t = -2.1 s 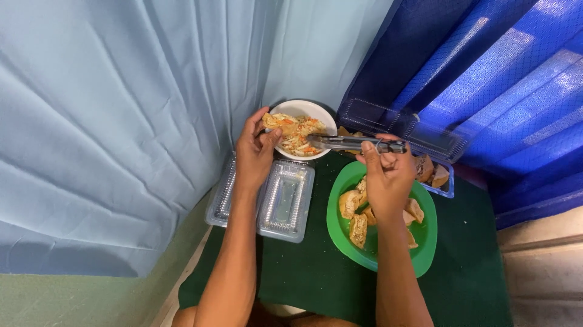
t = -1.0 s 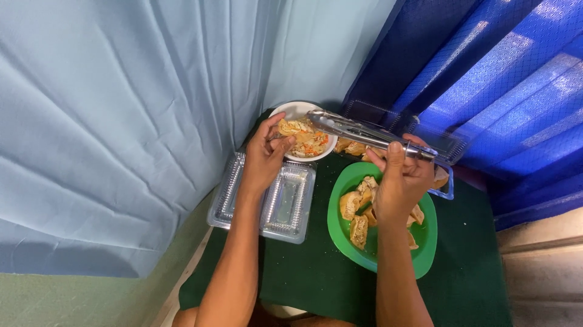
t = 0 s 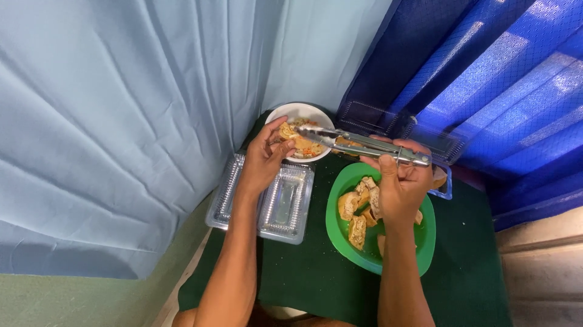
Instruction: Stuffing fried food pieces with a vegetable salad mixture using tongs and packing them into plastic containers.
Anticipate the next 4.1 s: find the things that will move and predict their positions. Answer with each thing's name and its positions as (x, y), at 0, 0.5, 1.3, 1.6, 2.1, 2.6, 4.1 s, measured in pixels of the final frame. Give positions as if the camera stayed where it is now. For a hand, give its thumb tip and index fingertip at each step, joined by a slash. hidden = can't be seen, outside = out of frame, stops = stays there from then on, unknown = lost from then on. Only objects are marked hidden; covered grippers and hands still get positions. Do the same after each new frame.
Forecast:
metal tongs: (362, 145) (359, 145) (351, 150) (349, 152) (367, 139) (354, 142) (324, 148)
stuffed fried tofu piece: (294, 135) (296, 137) (294, 137) (293, 138) (296, 136) (294, 136) (285, 163)
left hand: (293, 141)/(286, 116) (295, 143)/(290, 117) (294, 142)/(285, 120) (295, 143)/(286, 120) (297, 144)/(289, 119) (295, 143)/(288, 121) (284, 170)/(274, 149)
right hand: (387, 153)/(398, 144) (378, 151)/(387, 143) (363, 160)/(376, 150) (352, 163)/(366, 153) (404, 139)/(400, 148) (385, 141)/(379, 150) (328, 169)/(347, 153)

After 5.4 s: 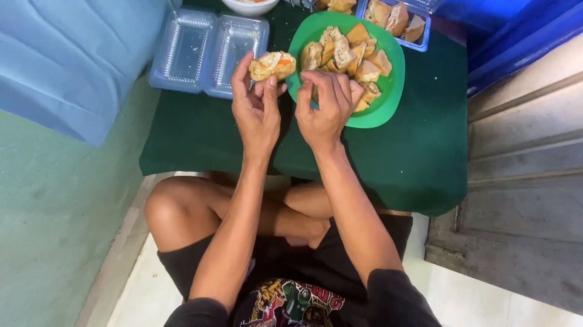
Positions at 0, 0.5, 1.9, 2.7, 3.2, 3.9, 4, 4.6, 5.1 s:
stuffed fried tofu piece: (272, 66) (275, 67) (287, 74) (286, 72) (286, 74) (274, 88) (275, 87) (274, 82) (278, 88)
left hand: (274, 81)/(252, 55) (273, 80)/(255, 53) (289, 93)/(280, 66) (285, 88)/(273, 65) (289, 88)/(274, 62) (273, 101)/(259, 83) (272, 99)/(257, 81) (274, 97)/(259, 82) (274, 96)/(258, 73)
right hand: (307, 81)/(303, 74) (314, 71)/(303, 73) (294, 76)/(292, 58) (302, 80)/(299, 67) (302, 85)/(299, 73) (305, 97)/(296, 82) (305, 92)/(297, 79) (317, 85)/(312, 73) (317, 88)/(313, 75)

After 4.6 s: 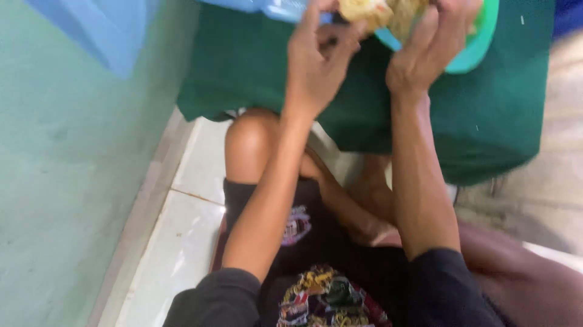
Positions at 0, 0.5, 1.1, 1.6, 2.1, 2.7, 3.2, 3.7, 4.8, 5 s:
stuffed fried tofu piece: (364, 9) (367, 20) (369, 26) (368, 27) (363, 10) (362, 16) (353, 6) outside outside outside
left hand: (360, 32)/(343, 9) (361, 31)/outside (362, 34)/(346, 5) (362, 35)/(345, 7) (361, 30)/outside (362, 36)/outside (348, 21)/outside outside outside outside
right hand: (431, 15)/outside (431, 19)/(424, 2) (429, 23)/outside (425, 25)/(427, 2) (439, 13)/outside (441, 22)/outside (424, 8)/outside outside outside outside

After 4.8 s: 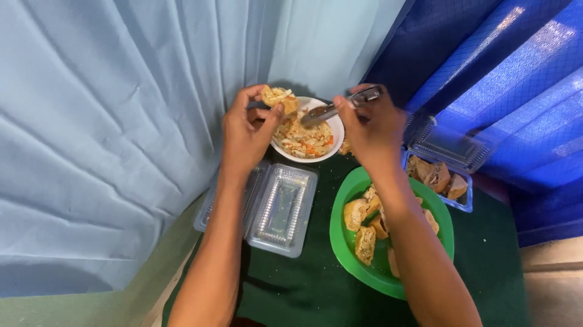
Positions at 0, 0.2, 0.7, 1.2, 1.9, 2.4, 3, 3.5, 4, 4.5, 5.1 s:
metal tongs: (340, 106) (355, 102) (352, 102) (329, 115) (352, 103) (369, 102) (376, 93) (363, 114) (376, 96) (364, 100) (366, 103)
stuffed fried tofu piece: (279, 99) (277, 103) (277, 104) (276, 107) (274, 108) (279, 116) (282, 120) (279, 117) (285, 122) (291, 124) (293, 123)
left hand: (279, 108)/(265, 90) (278, 110)/(263, 94) (276, 114)/(263, 98) (275, 117)/(262, 101) (275, 117)/(263, 97) (277, 125)/(270, 102) (280, 127)/(278, 108) (276, 123)/(270, 104) (280, 128)/(281, 106) (296, 135)/(289, 108) (298, 135)/(289, 108)
right hand: (334, 101)/(352, 98) (349, 93)/(370, 90) (349, 89)/(370, 92) (328, 100)/(338, 111) (353, 91)/(366, 91) (370, 88)/(375, 95) (399, 77)/(397, 79) (367, 102)/(376, 100) (401, 80)/(399, 81) (377, 89)/(380, 83) (399, 90)/(393, 92)

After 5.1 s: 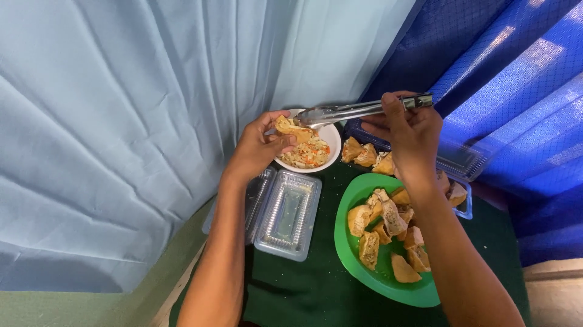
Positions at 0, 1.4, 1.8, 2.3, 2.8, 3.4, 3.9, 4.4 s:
metal tongs: (363, 110) (363, 108) (354, 118) (367, 118) (336, 146) (324, 146) stops
stuffed fried tofu piece: (293, 129) (295, 130) (294, 130) (293, 130) (298, 131) (300, 130) (298, 132) (305, 129)
left hand: (298, 140)/(289, 114) (298, 142)/(290, 116) (296, 138)/(290, 114) (294, 141)/(286, 117) (299, 145)/(286, 124) (305, 145)/(302, 118) stops
right hand: (393, 97)/(388, 99) (397, 96)/(392, 100) (384, 101)/(375, 113) (392, 110)/(392, 117) (343, 150)/(364, 140) (318, 133)/(307, 128) (312, 136)/(311, 135) (316, 140)/(327, 108)

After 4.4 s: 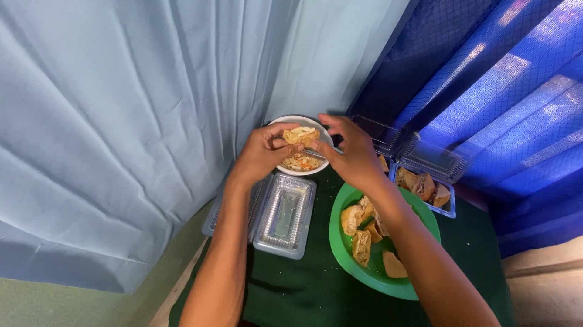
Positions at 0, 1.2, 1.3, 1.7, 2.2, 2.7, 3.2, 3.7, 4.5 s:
stuffed fried tofu piece: (301, 135) (308, 179) (307, 179) (303, 180) (302, 183) (291, 185) (292, 190) (293, 187) (308, 179)
left hand: (300, 151)/(299, 126) (294, 194)/(290, 159) (295, 196)/(294, 164) (293, 191)/(293, 166) (294, 193)/(293, 166) (289, 195)/(286, 172) (284, 198)/(283, 179) (282, 193)/(282, 176) (244, 196)/(246, 182)
right hand: (312, 145)/(320, 116) (318, 191)/(324, 170) (319, 191)/(323, 169) (312, 196)/(316, 175) (304, 198)/(312, 180) (315, 198)/(315, 185) (304, 203)/(305, 187) (304, 199)/(307, 189) (314, 189)/(319, 177)

